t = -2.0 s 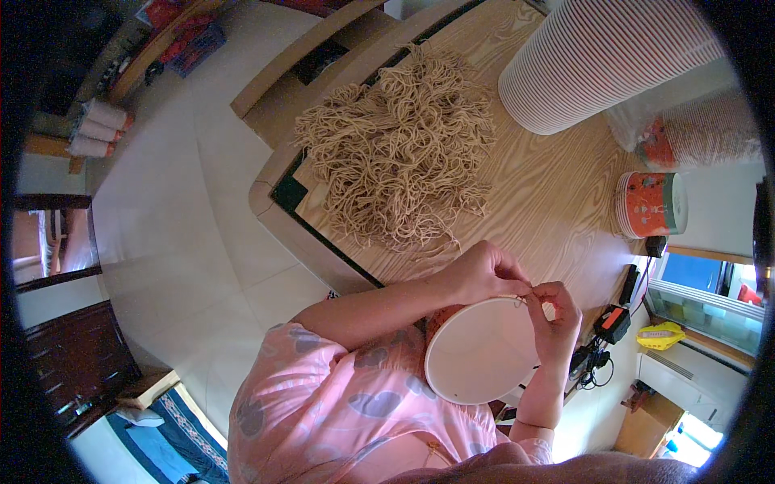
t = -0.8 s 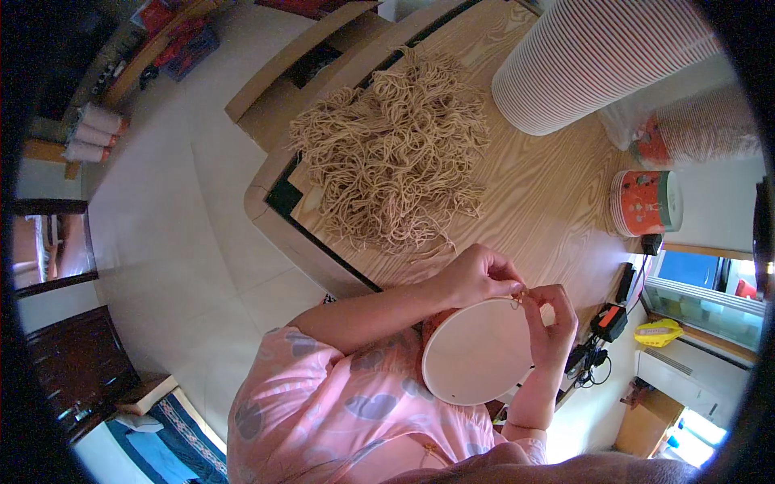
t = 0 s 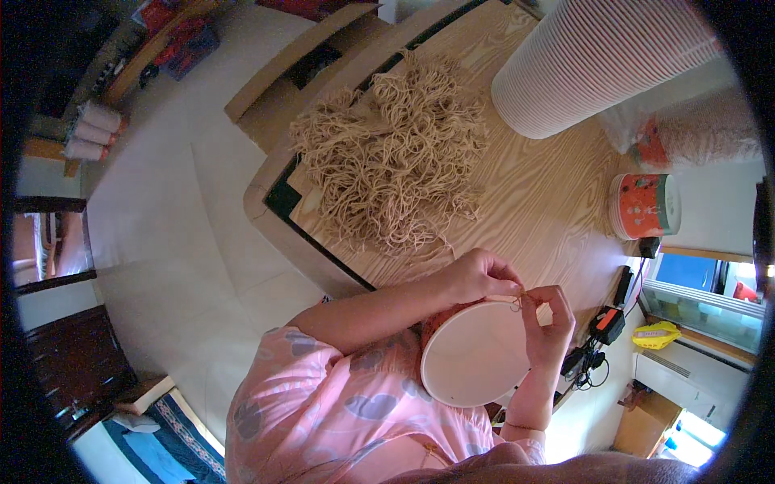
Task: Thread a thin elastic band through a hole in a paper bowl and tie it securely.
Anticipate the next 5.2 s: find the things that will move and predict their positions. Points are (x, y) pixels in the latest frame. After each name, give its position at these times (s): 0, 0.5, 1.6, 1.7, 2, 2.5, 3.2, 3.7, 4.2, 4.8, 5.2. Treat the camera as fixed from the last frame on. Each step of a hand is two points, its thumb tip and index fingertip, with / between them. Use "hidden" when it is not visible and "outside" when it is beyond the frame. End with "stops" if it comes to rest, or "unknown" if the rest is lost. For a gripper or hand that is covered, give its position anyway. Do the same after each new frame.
thin tan elastic band: (516, 301) (517, 298) (517, 301) (517, 301) (517, 299) (517, 299) (521, 302) (522, 301) (516, 291) (530, 303) (537, 322)
left hand: (515, 291)/(518, 290) (515, 286)/(517, 287) (518, 299)/(516, 290) (517, 299)/(514, 290) (518, 297)/(514, 291) (519, 295)/(515, 290) (522, 296)/(520, 297) (522, 294)/(520, 296) (520, 302)/(523, 285) (528, 302)/(527, 293) (540, 317)/(534, 311)
right hand: (526, 299)/(531, 299) (535, 301)/(538, 299) (525, 300)/(529, 299) (525, 300)/(529, 298) (530, 296)/(535, 294) (523, 298)/(531, 299) (528, 304)/(533, 302) (527, 306)/(535, 300) (525, 303)/(531, 298) (526, 323)/(540, 314) (531, 338)/(545, 333)

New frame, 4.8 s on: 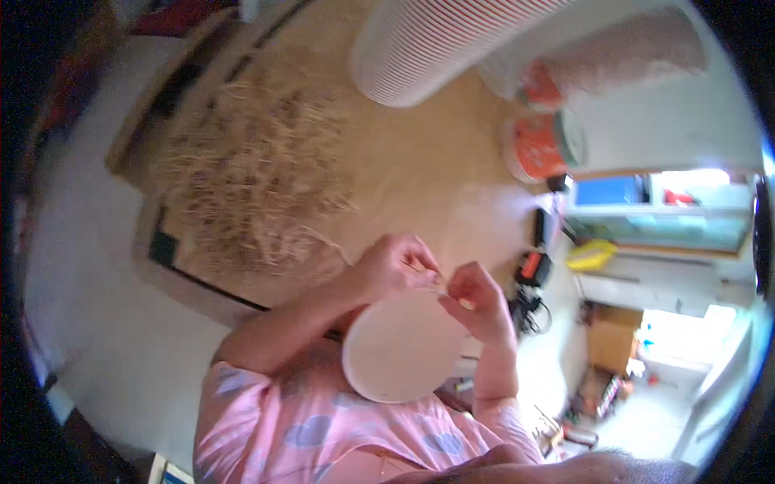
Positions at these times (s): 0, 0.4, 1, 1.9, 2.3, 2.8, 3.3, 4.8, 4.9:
thin tan elastic band: (438, 278) (453, 295) (453, 286) stops
left hand: (435, 279)/(431, 270) (453, 290)/(446, 285) (453, 285)/(449, 281) (448, 278)/(451, 274) stops
right hand: (440, 300)/(453, 287) (452, 313)/(465, 304) (449, 293)/(450, 295) (449, 289)/(453, 287) (455, 282)/(457, 280) (456, 282)/(456, 282) (452, 285)/(454, 285) (450, 282)/(450, 280) (450, 281)/(449, 279)

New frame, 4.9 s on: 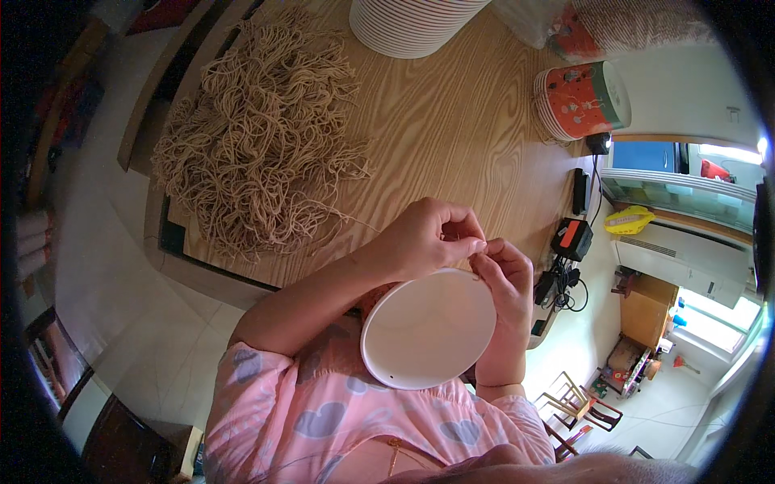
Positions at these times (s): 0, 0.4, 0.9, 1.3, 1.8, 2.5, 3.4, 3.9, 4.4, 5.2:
orange paper bowl with white interior: (427, 327) (429, 327) (428, 326) (424, 327) (420, 327) (424, 320) (426, 320) (426, 323) (420, 325) (413, 345)
thin tan elastic band: (477, 259) (477, 259) (477, 262) (475, 262) (472, 261) (480, 247) (473, 235) (473, 232) (458, 260) (447, 342)
left hand: (478, 250)/(476, 248) (478, 251)/(474, 248) (475, 250)/(473, 249) (477, 247)/(475, 249) (473, 243)/(472, 250) (471, 242)/(470, 237) (466, 216)/(462, 214) (462, 214)/(457, 211) (453, 241)/(453, 232) (424, 333)/(427, 322)
right hand: (477, 258)/(475, 255) (477, 257)/(477, 255) (481, 254)/(477, 256) (485, 250)/(482, 251) (487, 258)/(480, 254) (494, 245)/(488, 248) (481, 218)/(472, 229) (477, 236)/(475, 239) (468, 270)/(468, 267) (448, 357)/(459, 357)

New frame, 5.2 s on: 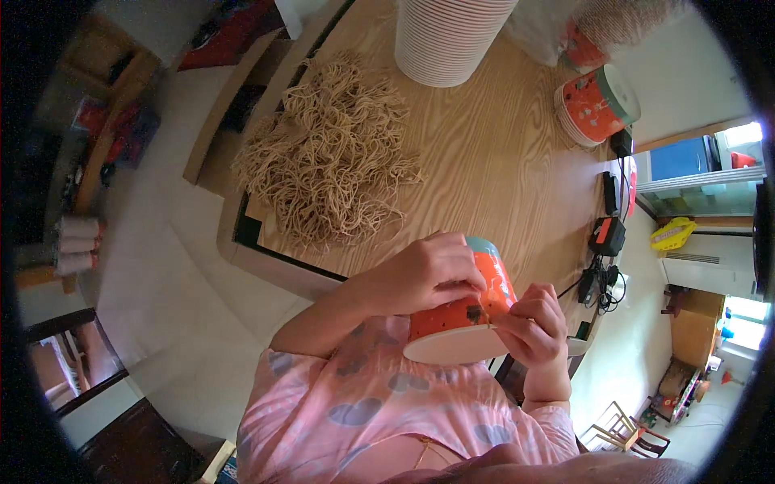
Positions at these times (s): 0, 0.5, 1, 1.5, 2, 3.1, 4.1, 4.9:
right hand: (493, 325)/(502, 318) (494, 322)/(494, 302) (495, 326)/(491, 309) (492, 323)/(499, 307) (491, 322)/(495, 300) (496, 314)/(502, 306) (496, 317)/(503, 300) (500, 312)/(502, 296)

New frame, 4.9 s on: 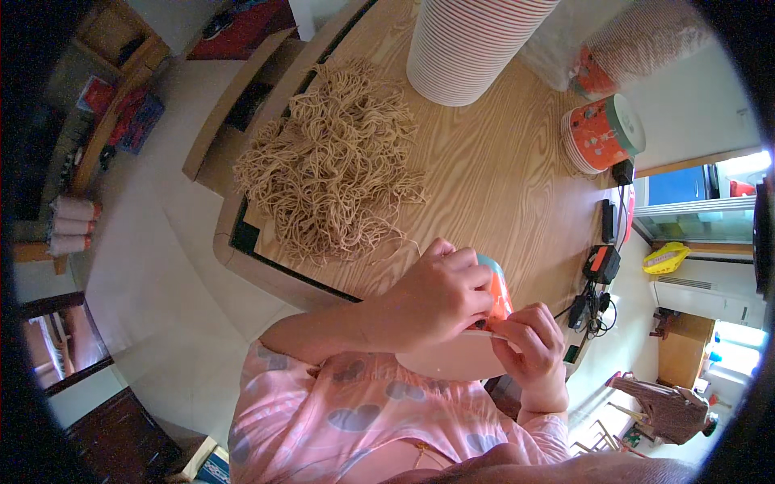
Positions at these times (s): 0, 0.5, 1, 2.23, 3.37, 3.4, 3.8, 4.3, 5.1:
orange paper bowl with white interior: (461, 339) (472, 312) (494, 264) (483, 315) (479, 306) (483, 303) (482, 297) (452, 324) (459, 304)
thin tan elastic band: (488, 324) (460, 277) (480, 269) (435, 315) (413, 302) (416, 299) (421, 268) (489, 291) (467, 310)
left hand: (478, 321)/(480, 312) (447, 281)/(446, 275) (464, 268)/(466, 264) (416, 296)/(423, 268) (396, 290)/(410, 312) (399, 289)/(416, 310) (390, 228)/(419, 236) (510, 325)/(487, 321) (465, 331)/(462, 319)
right hand: (493, 339)/(497, 324) (537, 303)/(531, 283) (508, 327)/(502, 322) (528, 292)/(519, 275) (520, 272)/(515, 258) (523, 274)/(520, 257) (532, 285)/(527, 261) (496, 303)/(499, 277) (473, 341)/(490, 320)

